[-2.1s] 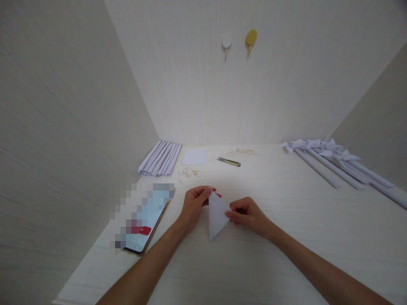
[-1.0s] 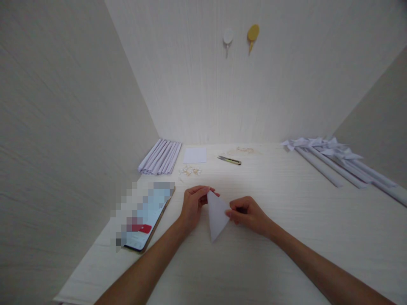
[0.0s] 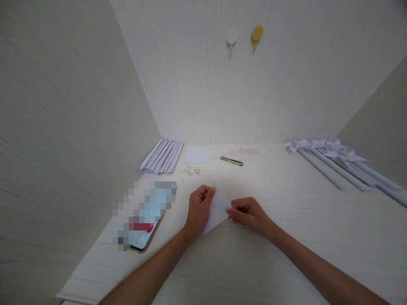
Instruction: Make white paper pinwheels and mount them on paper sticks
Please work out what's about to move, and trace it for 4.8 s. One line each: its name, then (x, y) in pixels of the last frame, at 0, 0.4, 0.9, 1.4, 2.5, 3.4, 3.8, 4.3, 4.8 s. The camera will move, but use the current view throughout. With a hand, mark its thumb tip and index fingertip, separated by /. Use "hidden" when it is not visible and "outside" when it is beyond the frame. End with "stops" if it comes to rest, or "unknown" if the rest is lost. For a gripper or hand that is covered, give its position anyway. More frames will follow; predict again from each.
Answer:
white paper square: (217, 210) (222, 218) (231, 226) (241, 205) (234, 215) (221, 202) (225, 212) (213, 199) (220, 198)
left hand: (215, 189)/(214, 197) (224, 196)/(221, 204) (236, 207)/(228, 217) (221, 200)/(215, 208) (227, 208)/(226, 213) (219, 191)/(217, 199) (223, 193)/(214, 208) (203, 183)/(200, 197) (216, 188)/(216, 194)
right hand: (226, 209)/(236, 222) (227, 206)/(237, 217) (233, 196)/(244, 208) (256, 181)/(261, 196) (242, 189)/(248, 202) (230, 198)/(231, 206) (229, 203)/(232, 210) (233, 197)/(235, 202) (229, 201)/(237, 211)

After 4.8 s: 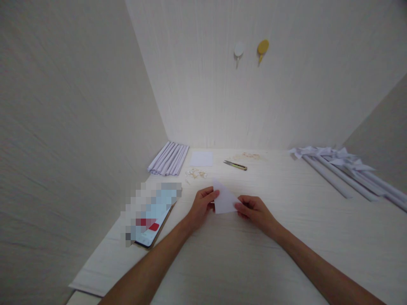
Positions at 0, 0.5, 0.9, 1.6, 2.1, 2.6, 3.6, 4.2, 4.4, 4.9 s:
white paper square: (225, 201) (227, 202) (227, 204) (225, 207) (227, 209) (229, 207) (227, 207) (230, 208) (228, 207) (223, 201)
left hand: (221, 191)/(221, 197) (221, 192)/(229, 189) (221, 193)/(231, 193) (220, 191)/(229, 195) (223, 194)/(231, 197) (223, 199)/(232, 192) (220, 190)/(221, 202) (225, 195)/(221, 207) (222, 192)/(220, 202) (215, 184)/(214, 194)
right hand: (234, 204)/(241, 214) (237, 203)/(244, 214) (237, 205)/(245, 215) (233, 206)/(240, 213) (235, 204)/(245, 212) (237, 201)/(245, 211) (230, 213)/(230, 212) (231, 210)/(229, 214) (231, 210)/(232, 215) (231, 211)/(233, 217)

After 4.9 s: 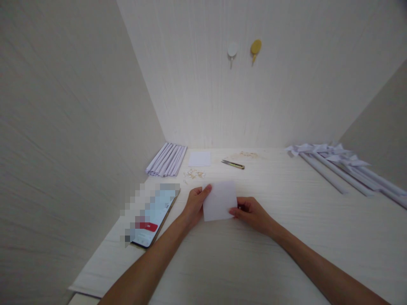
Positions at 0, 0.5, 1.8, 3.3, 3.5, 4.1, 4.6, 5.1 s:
white paper square: (220, 201) (224, 195) (236, 204) (240, 208) stops
left hand: (212, 184)/(211, 194) (209, 184)/(213, 188) (219, 211)/(237, 192) (240, 218)/(245, 202) (242, 217)/(243, 198) (243, 211)/(243, 220) (243, 214)/(243, 216) (244, 215)/(243, 219)
right hand: (228, 210)/(231, 216) (230, 206)/(236, 212) (242, 190)/(235, 202) (241, 195)/(239, 196) (244, 194)/(239, 196) (243, 196)/(238, 195) (245, 195)/(244, 196) (244, 195)/(244, 197)

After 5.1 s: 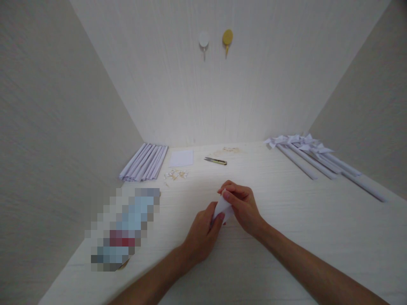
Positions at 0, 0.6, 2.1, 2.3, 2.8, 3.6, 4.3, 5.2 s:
white paper square: (223, 208) (223, 208) (223, 207) (215, 204) (196, 202) (195, 204) stops
left hand: (224, 212)/(225, 216) (224, 212)/(225, 217) (221, 211)/(221, 204) (209, 199)/(207, 195) (188, 185)/(191, 188) (190, 185)/(194, 181) (187, 186)/(192, 181) (187, 185)/(192, 184)
right hand: (223, 193)/(222, 195) (223, 192)/(220, 195) (226, 185)/(224, 190) (227, 184)/(225, 187) (211, 202)/(210, 205) (207, 213)/(210, 216) (207, 215)/(211, 219) (206, 217)/(211, 221)

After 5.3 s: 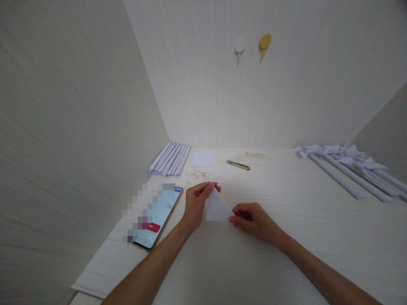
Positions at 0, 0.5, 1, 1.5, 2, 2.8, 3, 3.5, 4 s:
white paper square: (217, 207) (217, 208) (217, 208) (217, 208) (217, 210) (218, 205) (221, 200) (227, 211) (230, 215)
left hand: (213, 185)/(216, 185) (213, 185)/(215, 182) (213, 185)/(216, 184) (213, 186)/(216, 187) (211, 186)/(215, 189) (216, 189)/(217, 180) (226, 198)/(219, 177) (232, 205)/(228, 184) (234, 207)/(229, 185)
right hand: (230, 220)/(234, 225) (229, 220)/(234, 225) (229, 220)/(233, 225) (229, 219)/(234, 225) (229, 220)/(233, 226) (230, 216)/(236, 223) (231, 214)/(236, 221) (231, 213)/(237, 223) (230, 212)/(241, 221)

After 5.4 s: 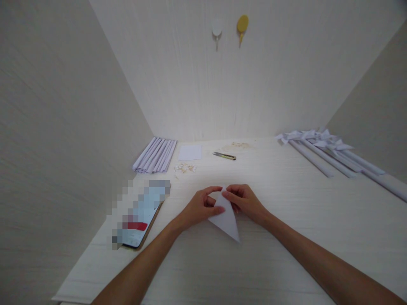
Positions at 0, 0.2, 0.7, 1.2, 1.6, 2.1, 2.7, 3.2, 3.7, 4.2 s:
white paper square: (226, 214) (227, 215) (228, 216) (228, 218) (228, 219) (228, 223) (228, 224) (227, 221) (213, 193) (214, 195)
left hand: (226, 209)/(224, 190) (227, 209)/(224, 190) (227, 212)/(225, 190) (228, 212)/(226, 190) (229, 215)/(226, 189) (229, 220)/(228, 191) (230, 219)/(229, 190) (229, 199)/(222, 205) (206, 182)/(204, 187) (203, 179)/(210, 180)
right hand: (221, 192)/(227, 203) (222, 191)/(227, 202) (223, 191)/(228, 202) (224, 191)/(229, 203) (224, 191)/(228, 202) (226, 194)/(235, 209) (227, 192)/(232, 203) (224, 189)/(227, 200) (220, 195)/(221, 201) (221, 193)/(224, 199)

